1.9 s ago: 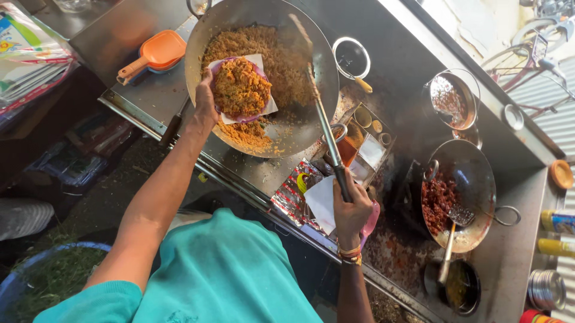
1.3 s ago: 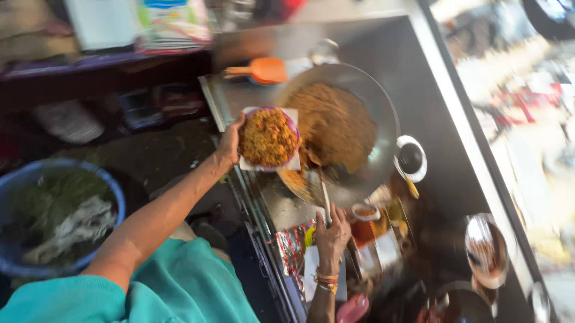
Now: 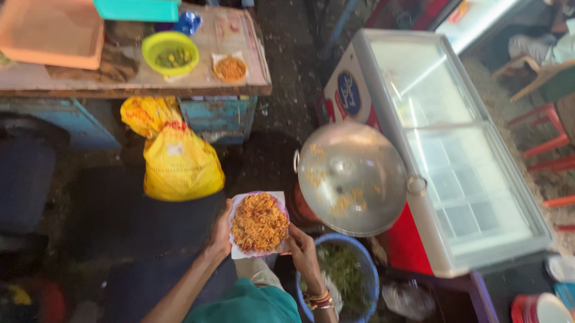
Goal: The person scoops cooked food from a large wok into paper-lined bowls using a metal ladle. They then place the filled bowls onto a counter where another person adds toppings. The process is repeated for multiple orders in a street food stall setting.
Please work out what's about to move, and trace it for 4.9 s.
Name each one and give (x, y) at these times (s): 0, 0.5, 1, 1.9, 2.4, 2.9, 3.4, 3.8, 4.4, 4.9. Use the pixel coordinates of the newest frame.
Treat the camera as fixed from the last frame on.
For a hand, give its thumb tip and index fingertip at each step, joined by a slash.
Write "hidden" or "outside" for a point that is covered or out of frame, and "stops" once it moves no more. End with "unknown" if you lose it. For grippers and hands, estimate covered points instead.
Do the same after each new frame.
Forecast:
purple paper-lined bowl of fried rice: (259, 223) (245, 125) (240, 60) (228, 19) (245, 19) hidden hidden hidden hidden hidden
left hand: (229, 202)/(244, 201) (213, 115)/(225, 115) (216, 45)/(219, 53) (214, 11)/(208, 17) (272, 73)/(266, 61) (357, 194)/(364, 186) outside outside outside outside
right hand: (287, 236)/(285, 221) (273, 140)/(269, 129) (260, 76)/(259, 72) (242, 41)/(252, 30) (275, 96)/(295, 89) (336, 241)/(352, 246) outside outside outside outside

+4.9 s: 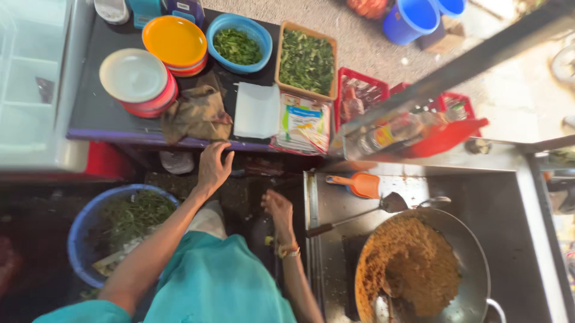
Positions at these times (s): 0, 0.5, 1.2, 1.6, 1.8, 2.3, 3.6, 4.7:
white paper liner sheet: hidden hidden (255, 112) (217, 80) (197, 66) (205, 74) (207, 86) (196, 79)
stack of white paper sheets: (257, 110) (257, 110) (259, 119) (280, 102) (268, 89) (245, 124) stops
white paper sheet: hidden hidden hidden hidden hidden hidden (254, 110) (266, 117)
left hand: (233, 153)/(228, 144) (237, 129)/(236, 126) (250, 105)/(249, 115) (200, 76)/(200, 80) (188, 63)/(188, 66) (216, 106)/(224, 90) (198, 85)/(200, 86) (181, 65)/(169, 59)
right hand: (268, 196)/(269, 189) (270, 116)/(274, 117) (249, 118)/(255, 122) (283, 117)/(288, 117) (259, 117)/(262, 115) (246, 87)/(241, 93) (270, 116)/(272, 120) (283, 112)/(286, 115)

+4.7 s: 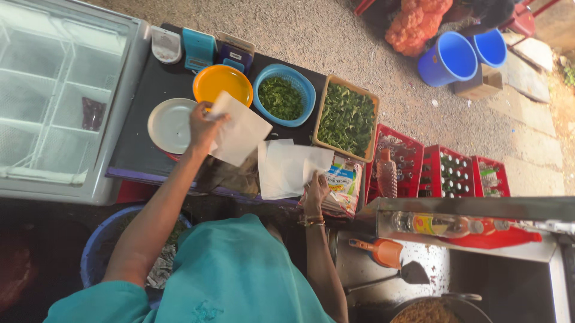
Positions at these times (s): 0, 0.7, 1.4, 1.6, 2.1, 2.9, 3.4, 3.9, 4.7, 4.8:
white shallow bowl: (174, 125) (174, 125) (299, 220) (326, 271) outside outside outside outside outside outside
white paper liner sheet: (239, 129) (187, 126) (301, 220) (328, 271) outside outside outside outside (399, 318) outside
left hand: (228, 115)/(217, 107) (157, 105)/(152, 105) (280, 186)/(280, 181) (313, 236)/(310, 240) outside outside (392, 316)/(392, 310) (411, 320)/(412, 320) (396, 300)/(399, 300) (397, 303)/(398, 302)
right hand: (317, 168)/(320, 169) (296, 184)/(305, 174) (318, 229)/(328, 220) (344, 285)/(360, 278) outside outside outside outside outside outside

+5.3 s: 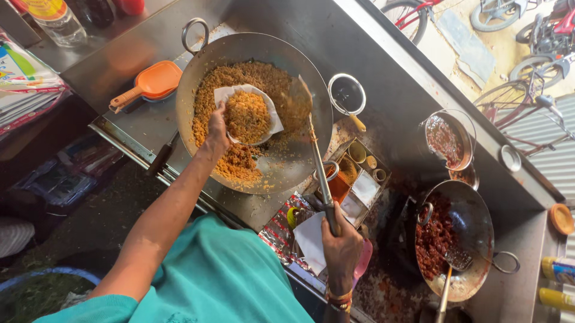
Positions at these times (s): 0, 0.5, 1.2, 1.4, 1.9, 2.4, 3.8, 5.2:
long metal ladle: (317, 157) (286, 169) (288, 174) (280, 172) (291, 177) stops
white shallow bowl: (247, 116) (219, 110) (236, 112) (225, 119) (155, 191) outside outside hidden
white paper liner sheet: (248, 113) (219, 108) (236, 110) (224, 117) (153, 190) outside outside hidden
left hand: (222, 104)/(233, 103) (190, 98)/(203, 93) (208, 100)/(221, 99) (194, 105)/(211, 104) (113, 187)/(138, 178) outside outside outside
right hand: (325, 219)/(338, 201) (300, 216)/(307, 202) (301, 214)/(304, 206) (287, 204)/(295, 198) (219, 168)/(212, 169) (78, 286)/(81, 285) outside unknown

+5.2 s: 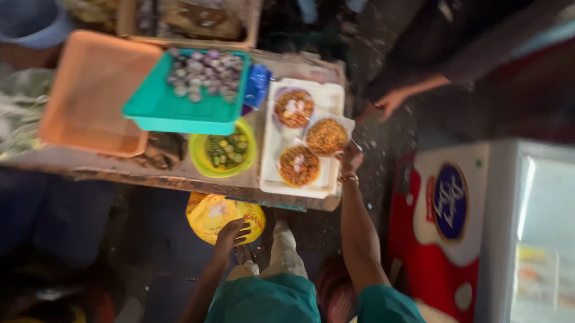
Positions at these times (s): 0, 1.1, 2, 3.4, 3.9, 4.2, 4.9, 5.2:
white shallow bowl: (327, 136) (308, 139) hidden hidden hidden hidden hidden hidden
white paper liner sheet: (328, 135) (310, 137) hidden hidden hidden hidden hidden hidden
left hand: (239, 222)/(245, 218) (172, 222)/(180, 219) outside outside outside outside outside outside
right hand: (346, 139)/(343, 135) (251, 273)/(254, 264) outside outside outside outside outside outside

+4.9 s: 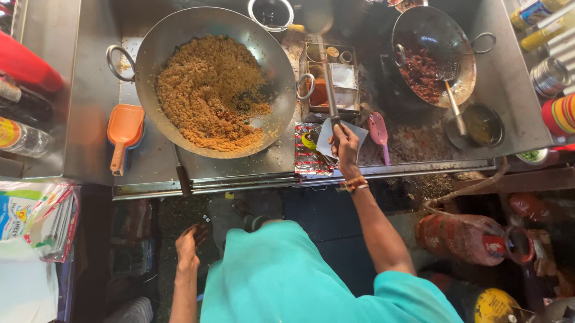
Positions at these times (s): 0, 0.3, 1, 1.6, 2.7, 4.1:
long metal ladle: (327, 79) (330, 88) (330, 90) (331, 84) stops
brown cloth rag: outside outside outside outside (94, 239) (275, 165)
left hand: (194, 225)/(199, 219) (189, 222)/(193, 217) (74, 319)/outside outside (51, 301)/outside (241, 198)/(234, 170)
right hand: (337, 127)/(332, 124) (326, 116)/(324, 112) (322, 142)/(307, 152) (272, 177)/(267, 190) (145, 216)/(136, 215) (288, 156)/(274, 149)

